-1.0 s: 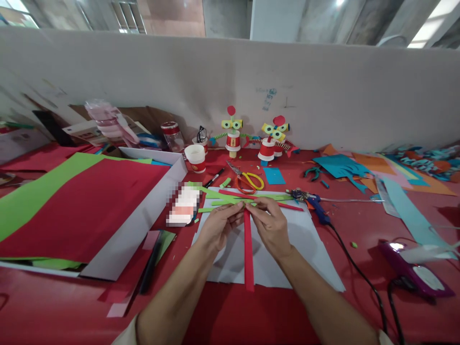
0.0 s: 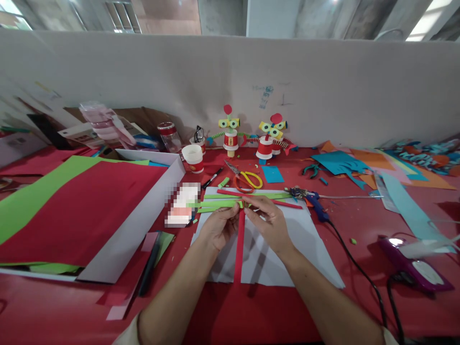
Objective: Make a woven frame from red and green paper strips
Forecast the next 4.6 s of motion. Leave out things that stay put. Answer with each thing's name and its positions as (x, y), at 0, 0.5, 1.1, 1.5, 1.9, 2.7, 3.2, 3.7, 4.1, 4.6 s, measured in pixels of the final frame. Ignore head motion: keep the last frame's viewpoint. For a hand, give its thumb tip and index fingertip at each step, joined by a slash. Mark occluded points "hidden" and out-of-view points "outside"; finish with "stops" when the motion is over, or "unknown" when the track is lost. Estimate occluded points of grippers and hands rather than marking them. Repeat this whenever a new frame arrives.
green paper strip: (214, 204) (217, 206) (217, 206) (218, 206) (218, 207) (215, 207) (204, 207) (208, 205) stops
red paper strip: (239, 249) (236, 252) (243, 252) (246, 249) (245, 252) (245, 244) (240, 237) (243, 239) stops
blue hot glue gun: (311, 198) (311, 198) (311, 198) (311, 198) (311, 198) (310, 199) (285, 188) (281, 200) (276, 205) (275, 210)
left hand: (240, 205)/(238, 203) (243, 205)/(238, 209) (246, 207)/(243, 207) (248, 207)/(244, 207) (246, 208)/(243, 209) (238, 205)/(237, 204) (230, 199)/(230, 198) (234, 199)/(233, 198) stops
right hand: (247, 210)/(242, 198) (247, 210)/(243, 201) (252, 213)/(245, 206) (252, 213)/(246, 207) (251, 214)/(246, 205) (310, 209)/(312, 210) (282, 200)/(286, 191) (283, 215)/(278, 206) (275, 219)/(273, 206) (276, 225)/(275, 212)

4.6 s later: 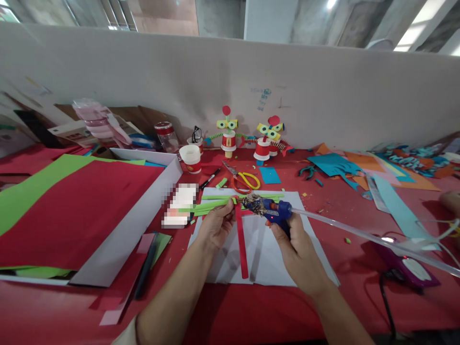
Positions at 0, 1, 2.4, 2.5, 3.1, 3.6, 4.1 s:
green paper strip: (206, 206) (203, 206) (203, 204) (205, 205) (223, 201) (233, 178) (217, 200)
red paper strip: (241, 241) (241, 242) (238, 244) (241, 244) (234, 252) (241, 212) (253, 181)
blue hot glue gun: (274, 210) (272, 210) (315, 201) stops
left hand: (232, 201)/(231, 201) (231, 201)/(231, 198) (234, 197)/(232, 198) (237, 199)/(235, 198) (256, 213)/(255, 209) (240, 201)/(240, 205) (253, 215)/(252, 212)
right hand: (275, 225)/(273, 212) (273, 225)/(270, 214) (256, 208)/(250, 208) (250, 206)/(246, 204) (254, 216)/(253, 216) (263, 206)/(261, 204) (259, 222)/(251, 215)

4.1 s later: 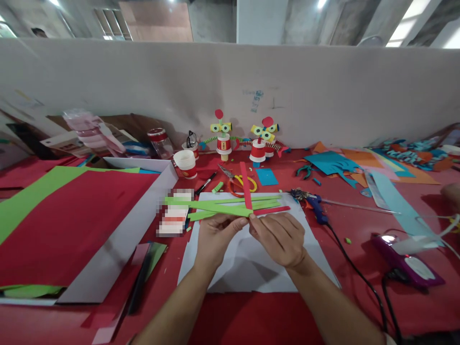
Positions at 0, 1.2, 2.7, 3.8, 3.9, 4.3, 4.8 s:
green paper strip: (210, 207) (212, 206) (228, 191) (247, 185) (249, 185) (247, 189) (242, 191)
red paper strip: (246, 186) (247, 177) (264, 207) (214, 216) (214, 214) (218, 212) (214, 213)
left hand: (247, 220)/(246, 218) (242, 213)/(240, 215) (244, 216)/(243, 218) (241, 221)/(242, 212) (243, 221)/(243, 211) (241, 215)/(241, 217) (239, 213)/(238, 214)
right hand: (254, 228)/(245, 221) (245, 214)/(245, 211) (245, 217)/(245, 214) (245, 215)/(254, 206) (245, 215)/(253, 206) (251, 208)/(253, 209) (258, 200)/(261, 218)

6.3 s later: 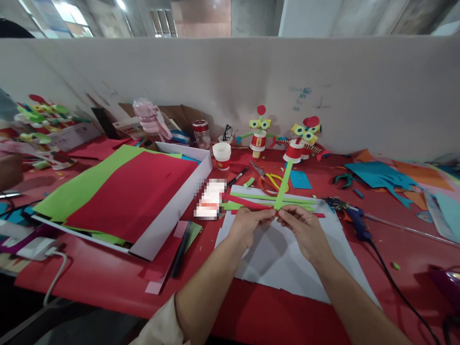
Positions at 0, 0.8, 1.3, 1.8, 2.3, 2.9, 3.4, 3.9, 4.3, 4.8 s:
green paper strip: (284, 184) (282, 184) (284, 187) (290, 184) (286, 187) (282, 185) (282, 196) (279, 225) (275, 250) (276, 245)
right hand: (281, 211)/(282, 211) (290, 207)/(288, 210) (282, 211)/(283, 212) (283, 211)/(284, 210) (282, 212)/(282, 213) (280, 214)/(281, 212) (280, 215)/(282, 215) (284, 215)/(282, 214) (280, 217)/(283, 214) (280, 218)/(283, 213)

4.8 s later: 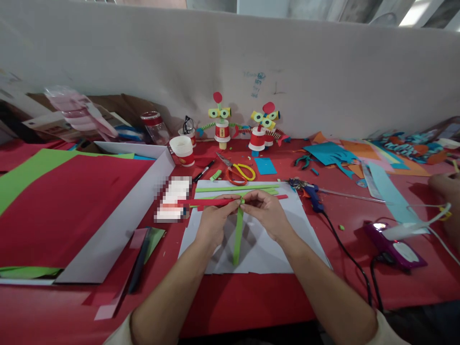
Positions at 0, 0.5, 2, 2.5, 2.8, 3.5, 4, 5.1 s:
green paper strip: (239, 233) (242, 232) (214, 192) (217, 182) (235, 169) (234, 172) (245, 174) (234, 171)
red paper strip: (212, 202) (209, 203) (251, 172) (257, 176) (265, 181) (274, 193) (267, 196) (272, 199)
right hand: (240, 206)/(244, 201) (242, 206)/(245, 201) (242, 202)/(243, 201) (241, 202)/(241, 203) (246, 198)/(250, 199) (244, 200)/(244, 197) (246, 201)/(245, 199) (245, 197)/(243, 196)

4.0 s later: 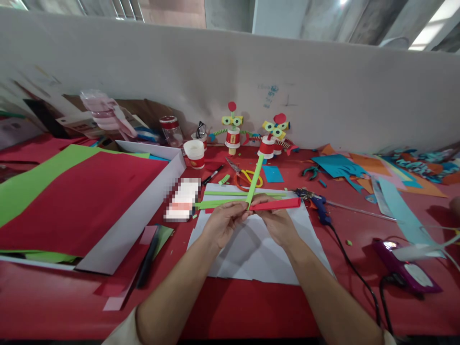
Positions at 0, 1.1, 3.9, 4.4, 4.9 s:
green paper strip: (255, 180) (245, 177) (238, 179) (241, 179) (236, 176)
red paper strip: (276, 204) (280, 207) (274, 200) (277, 204) (273, 194)

